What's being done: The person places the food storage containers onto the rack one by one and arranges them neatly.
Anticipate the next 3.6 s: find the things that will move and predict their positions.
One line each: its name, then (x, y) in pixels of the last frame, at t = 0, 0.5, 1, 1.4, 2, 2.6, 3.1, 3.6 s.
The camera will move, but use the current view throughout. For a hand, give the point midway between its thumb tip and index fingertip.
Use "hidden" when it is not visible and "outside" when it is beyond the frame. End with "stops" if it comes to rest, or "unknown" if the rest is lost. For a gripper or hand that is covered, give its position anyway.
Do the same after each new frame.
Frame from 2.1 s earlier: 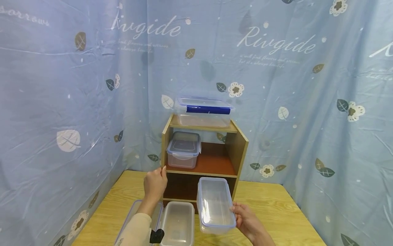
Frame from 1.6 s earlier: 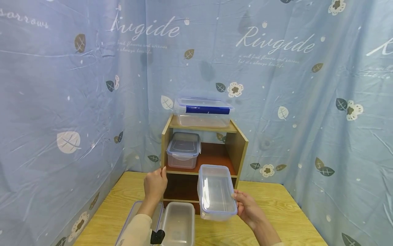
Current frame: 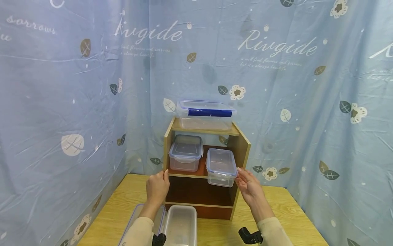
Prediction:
small clear container with blue-rimmed lid: (222, 166) (220, 165) (221, 162) (221, 159) (221, 156) stops
right hand: (240, 170) (220, 187) (217, 187) (217, 185) (219, 184) (225, 191) (225, 203) (207, 229)

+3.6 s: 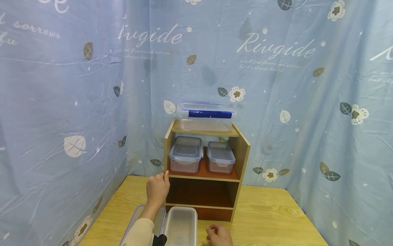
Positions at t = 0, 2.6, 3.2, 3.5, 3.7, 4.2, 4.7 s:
clear container with white-rimmed lid: (182, 228) (186, 225) (187, 220) (190, 215) (190, 210) (187, 199) (184, 195)
right hand: (208, 230) (201, 245) (201, 236) (204, 229) (203, 223) (201, 208) (200, 200)

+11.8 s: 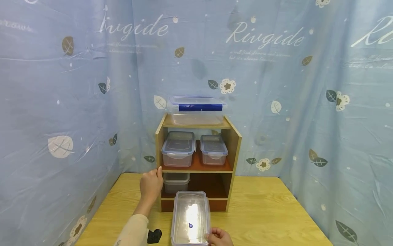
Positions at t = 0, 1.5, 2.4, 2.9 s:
long clear container with blue valve: (191, 219) (210, 195) (210, 191) (210, 188)
right hand: (206, 237) (226, 203) (210, 214) (209, 205)

